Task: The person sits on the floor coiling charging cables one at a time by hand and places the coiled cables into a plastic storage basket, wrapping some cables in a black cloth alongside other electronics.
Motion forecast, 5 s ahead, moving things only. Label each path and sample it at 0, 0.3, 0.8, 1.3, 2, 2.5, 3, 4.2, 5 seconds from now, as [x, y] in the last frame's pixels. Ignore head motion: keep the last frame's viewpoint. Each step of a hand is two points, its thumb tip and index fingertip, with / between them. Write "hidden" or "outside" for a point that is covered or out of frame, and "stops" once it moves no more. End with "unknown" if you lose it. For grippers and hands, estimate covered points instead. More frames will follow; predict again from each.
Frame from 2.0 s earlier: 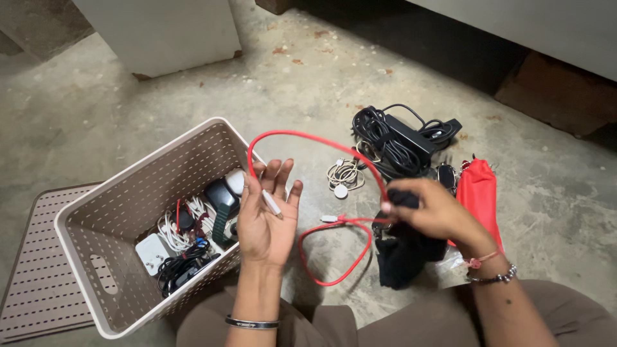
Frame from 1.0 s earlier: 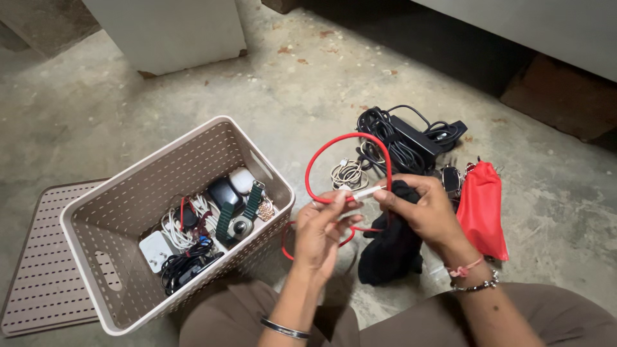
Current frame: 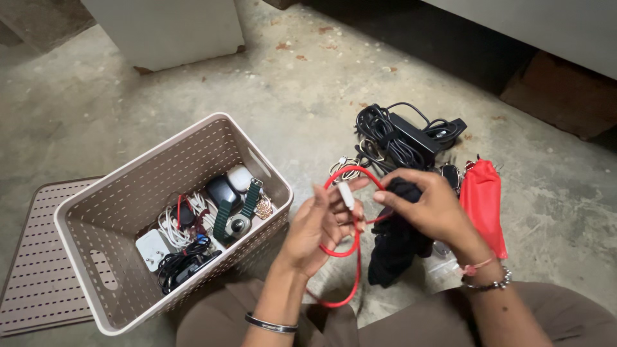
red charging cable: [349, 222] [360, 218] [348, 216] [336, 209] [338, 190] [365, 229] [376, 206] [346, 206] [375, 206]
black cloth: [397, 241] [418, 232] [417, 236] [426, 234] stops
left hand: [316, 184]/[367, 185] [326, 186]/[358, 194] [312, 180]/[346, 194] [306, 176]/[333, 164] [299, 177]/[322, 154] [352, 183]/[362, 187] [346, 173]/[377, 175] [303, 178]/[322, 157] [324, 150]/[336, 137]
right hand: [377, 196]/[382, 190] [400, 185]/[400, 183] [418, 164]/[442, 150] [364, 184]/[354, 178] [365, 203]/[356, 192] [384, 204]/[374, 194] [404, 179]/[393, 170] [361, 201]/[356, 176] [383, 203]/[379, 201]

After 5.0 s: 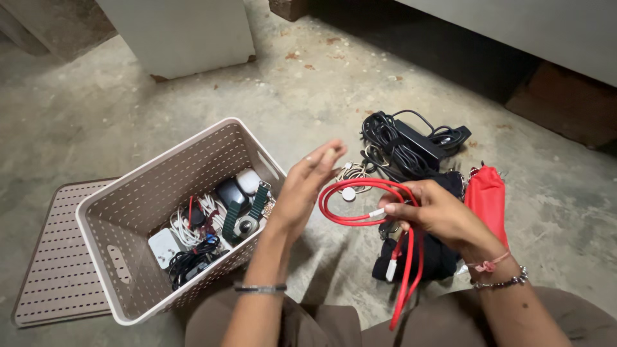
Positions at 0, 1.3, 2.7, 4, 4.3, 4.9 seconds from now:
red charging cable: [376, 212] [365, 195] [358, 243] [354, 198] [343, 189] [352, 194]
left hand: [327, 157]/[339, 145] [312, 159]/[343, 156] [374, 231]/[383, 227] [315, 174]/[340, 162] [298, 168]/[320, 150] [304, 170]/[324, 149]
right hand: [384, 210]/[380, 208] [398, 187]/[386, 189] [377, 221]/[382, 215] [387, 235]/[370, 191] [380, 197]/[373, 210] [433, 159]/[401, 147]

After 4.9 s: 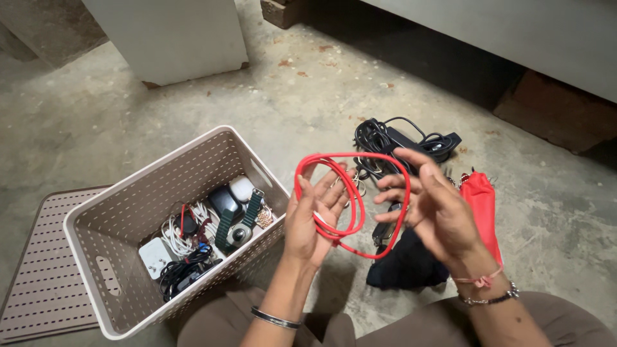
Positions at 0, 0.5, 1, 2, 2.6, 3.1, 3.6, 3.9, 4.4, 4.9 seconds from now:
red charging cable: [347, 200] [349, 207] [357, 208] [396, 168] [384, 178] [356, 194] [346, 201] [365, 231] [368, 232] [352, 217]
left hand: [299, 177]/[319, 156] [313, 185]/[327, 162] [330, 189]/[356, 173] [339, 206]/[318, 195] [361, 205]/[353, 187] [338, 187]/[357, 175] [336, 189]/[351, 177] [363, 211]/[376, 204] [366, 214]/[379, 214] [340, 197]/[350, 193]
right hand: [427, 166]/[395, 153] [391, 195]/[374, 188] [383, 191]/[364, 199] [431, 165]/[417, 175] [416, 177]/[400, 188] [389, 193]/[375, 207] [386, 189]/[368, 197] [386, 191]/[378, 194] [411, 174]/[409, 175] [388, 201]/[386, 208]

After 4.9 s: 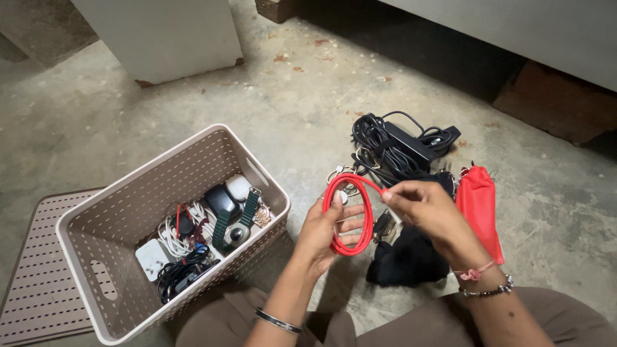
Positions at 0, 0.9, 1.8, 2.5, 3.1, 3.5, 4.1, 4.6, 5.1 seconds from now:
red charging cable: [349, 214] [346, 213] [343, 211] [271, 210] [157, 256] [173, 289] [192, 279] [185, 278] [185, 278]
left hand: [336, 194]/[346, 189] [337, 193]/[349, 190] [331, 187]/[344, 181] [256, 197]/[262, 200] [165, 239]/[159, 237] [188, 264]/[194, 252] [202, 263]/[192, 247] [212, 225]/[213, 220] [358, 215]/[348, 211]
right hand: [385, 196]/[383, 204] [364, 218]/[368, 210] [364, 211]/[359, 200] [300, 208]/[296, 201] [185, 264]/[198, 263] [205, 285]/[226, 266] [224, 220]/[232, 214] [282, 195]/[287, 188] [431, 198]/[428, 194]

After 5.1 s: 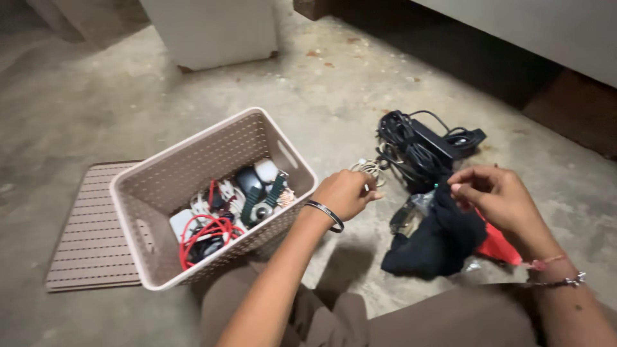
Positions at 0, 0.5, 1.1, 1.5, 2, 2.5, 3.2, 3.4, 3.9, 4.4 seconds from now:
black cloth: [436, 236] [436, 236] [436, 236] [452, 230] [449, 235] stops
white watch charger cable: [368, 173] [368, 173] [379, 172] [382, 162] [393, 176] [390, 178] [391, 178] [384, 186] [390, 197] [390, 194]
left hand: [381, 196]/[371, 192] [372, 191]/[366, 185] [375, 186]/[362, 167] [367, 167]/[375, 165] [374, 187]/[388, 185] [372, 194]/[376, 187] [374, 198]/[371, 177] [372, 199]/[370, 192] [384, 200]/[374, 190] [356, 178]/[365, 177]
right hand: [454, 188]/[451, 184] [477, 172]/[475, 172] [495, 174]/[491, 174] [456, 188]/[477, 179] [416, 182]/[403, 168] [419, 177]/[416, 179] [410, 193]/[389, 184] [405, 203]/[382, 198] [414, 201]/[398, 205] [401, 204]/[398, 211]

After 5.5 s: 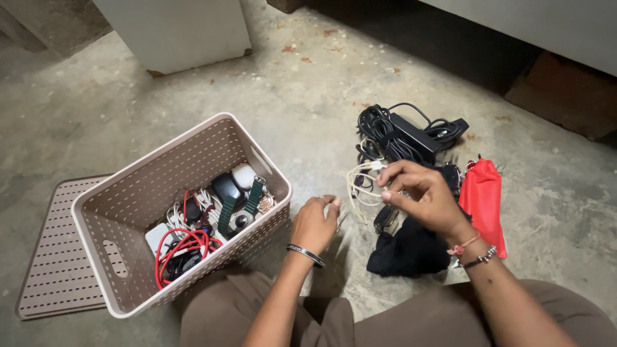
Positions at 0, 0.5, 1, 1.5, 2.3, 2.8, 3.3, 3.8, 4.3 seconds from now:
black cloth: [413, 241] [413, 241] [413, 241] [424, 214] [380, 216] [386, 218] [379, 226] [384, 214] [383, 217]
white watch charger cable: [365, 186] [357, 191] [354, 192] [361, 194] [354, 196] [366, 204] [358, 201] [361, 197] [349, 192]
left hand: [336, 199]/[334, 199] [341, 195]/[334, 178] [339, 186]/[335, 168] [337, 187]/[345, 174] [359, 192]/[365, 186] [367, 195]/[366, 197] [359, 190]/[361, 203] [346, 185]/[365, 185] [338, 178]/[348, 184]
right hand: [386, 198]/[390, 202] [370, 207]/[387, 205] [427, 166]/[432, 161] [454, 170]/[451, 167] [377, 184]/[374, 174] [378, 184]/[381, 185] [370, 192]/[370, 196] [405, 169]/[392, 172] [370, 196]/[374, 184]

